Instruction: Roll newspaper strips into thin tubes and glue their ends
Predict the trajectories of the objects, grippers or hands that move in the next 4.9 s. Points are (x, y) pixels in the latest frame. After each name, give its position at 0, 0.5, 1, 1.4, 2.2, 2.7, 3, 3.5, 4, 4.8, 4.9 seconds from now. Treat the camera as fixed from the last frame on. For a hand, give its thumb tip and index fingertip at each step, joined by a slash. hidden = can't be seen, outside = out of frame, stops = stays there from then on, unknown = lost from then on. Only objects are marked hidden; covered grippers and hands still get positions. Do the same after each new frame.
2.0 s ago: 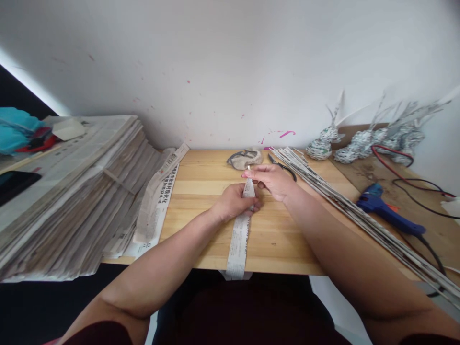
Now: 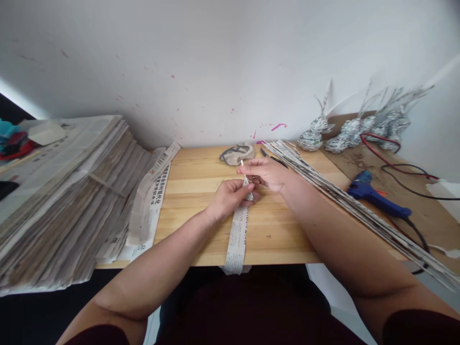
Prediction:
newspaper strip partly rolled into a tube: (241, 213) (242, 214) (242, 213) (244, 210) (244, 211) (245, 212) (245, 211) (248, 207) stops
left hand: (257, 185)/(258, 190) (260, 188)/(260, 195) (260, 187)/(260, 195) (259, 187)/(261, 192) (258, 187)/(262, 190) (258, 188)/(263, 193) (258, 189)/(262, 194) (259, 190)/(263, 197) (259, 191)/(263, 198) stops
right hand: (238, 170)/(240, 172) (239, 164)/(242, 169) (238, 166)/(245, 169) (240, 171)/(241, 176) (239, 171)/(239, 178) (239, 172)/(240, 176) (239, 170)/(239, 178) (241, 171)/(242, 177) (241, 168)/(245, 174) (244, 161)/(248, 169) (244, 166)/(244, 173)

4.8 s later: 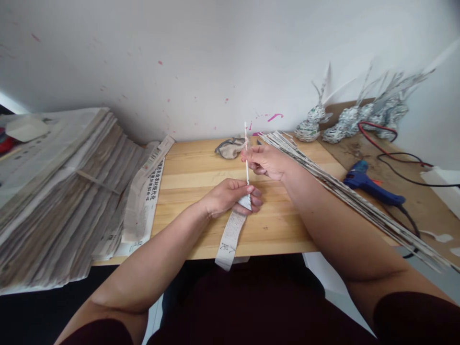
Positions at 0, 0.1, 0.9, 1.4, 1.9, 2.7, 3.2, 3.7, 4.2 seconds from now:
newspaper strip partly rolled into a tube: (245, 202) (244, 201) (245, 199) (244, 198) (240, 193) (242, 194) (243, 197) stops
left hand: (257, 187)/(260, 195) (256, 186)/(259, 194) (255, 185)/(259, 193) (254, 183)/(258, 191) (249, 178)/(253, 186) (251, 180)/(255, 185) (253, 185)/(258, 190) (253, 185)/(258, 191) (255, 187)/(259, 193)
right hand: (239, 154)/(244, 161) (239, 158)/(240, 165) (237, 162)/(238, 170) (241, 153)/(239, 145) (239, 154)/(242, 151) (231, 162)/(233, 167) (233, 162)/(235, 166) (236, 160)/(235, 164) (237, 155)/(242, 162)

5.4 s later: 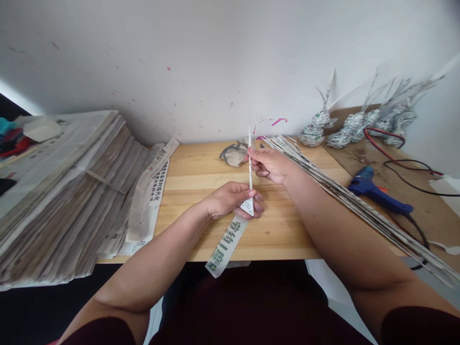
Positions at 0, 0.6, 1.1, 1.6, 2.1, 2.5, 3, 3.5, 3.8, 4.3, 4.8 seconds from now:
right hand: (246, 151)/(248, 161) (244, 157)/(245, 163) (245, 160)/(245, 168) (239, 163)/(241, 170) (237, 165)/(242, 171) (243, 165)/(242, 171) (238, 161)/(243, 168) (237, 159)/(246, 167) (240, 152)/(252, 164) (245, 163)/(244, 170) (243, 149)/(247, 163)

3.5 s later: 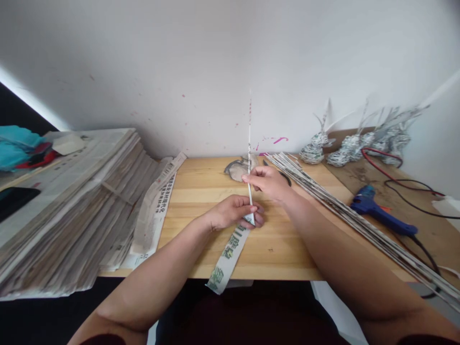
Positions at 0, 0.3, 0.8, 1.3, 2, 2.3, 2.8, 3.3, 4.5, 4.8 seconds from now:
newspaper strip partly rolled into a tube: (251, 215) (251, 217) (252, 218) (251, 217) (249, 212) (249, 214) (249, 212) (249, 213) (247, 193) (242, 186)
left hand: (261, 208)/(263, 213) (261, 209)/(264, 214) (262, 211)/(265, 215) (260, 209)/(264, 214) (259, 206)/(263, 211) (258, 206)/(264, 210) (259, 204)/(262, 212) (260, 206)/(262, 213) (249, 204)/(245, 182) (225, 202)/(228, 186)
right hand: (241, 176)/(250, 183) (244, 169)/(255, 180) (249, 180)/(248, 186) (247, 167)/(251, 180) (242, 175)/(251, 181) (245, 189)/(243, 195) (237, 181)/(251, 191) (239, 189)/(246, 194) (239, 197)/(243, 197) (242, 182)/(247, 184)

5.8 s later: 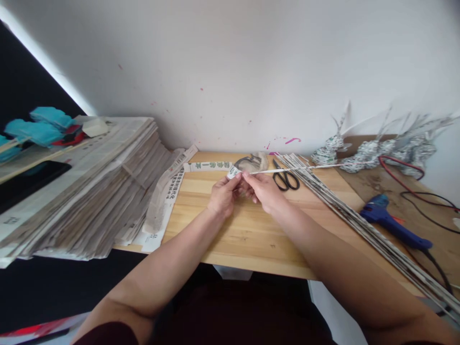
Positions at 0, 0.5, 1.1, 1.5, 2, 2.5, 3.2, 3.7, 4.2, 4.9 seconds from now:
newspaper strip partly rolled into a tube: (241, 173) (246, 177) (247, 180) (247, 181) (247, 182) (248, 184) (247, 186) (248, 181) stops
left hand: (243, 173)/(241, 177) (249, 179)/(245, 178) (250, 184)/(248, 180) (247, 184)/(247, 180) (246, 185)/(246, 182) (243, 187)/(244, 183) (240, 186)/(242, 184) (241, 183)/(245, 180) (243, 178)/(244, 178) (243, 173)/(238, 178)
right hand: (241, 173)/(243, 184) (252, 178)/(251, 180) (252, 182)/(250, 183) (252, 184)/(249, 184) (253, 184)/(251, 184) (254, 187)/(250, 186) (250, 188)/(247, 188) (250, 184)/(248, 184) stops

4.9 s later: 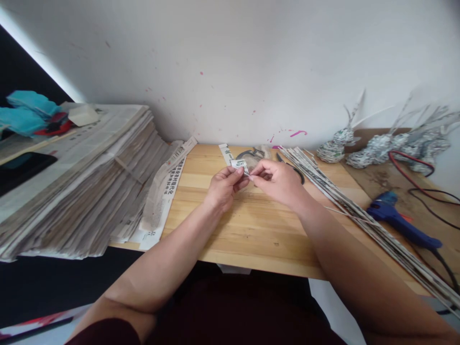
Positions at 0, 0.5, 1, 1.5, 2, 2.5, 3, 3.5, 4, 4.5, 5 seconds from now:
left hand: (246, 168)/(240, 172) (249, 170)/(244, 171) (248, 170)/(244, 174) (251, 172)/(246, 174) (249, 170)/(245, 172) (245, 167)/(240, 171) (236, 162)/(233, 167) stops
right hand: (251, 177)/(252, 177) (248, 177)/(253, 177) (250, 177)/(253, 179) (250, 180)/(255, 180) (249, 179)/(252, 178) (244, 177)/(249, 177) (246, 173)/(240, 172) (246, 172)/(242, 171) (245, 174)/(243, 173) (247, 172)/(246, 177) (245, 177)/(246, 176)

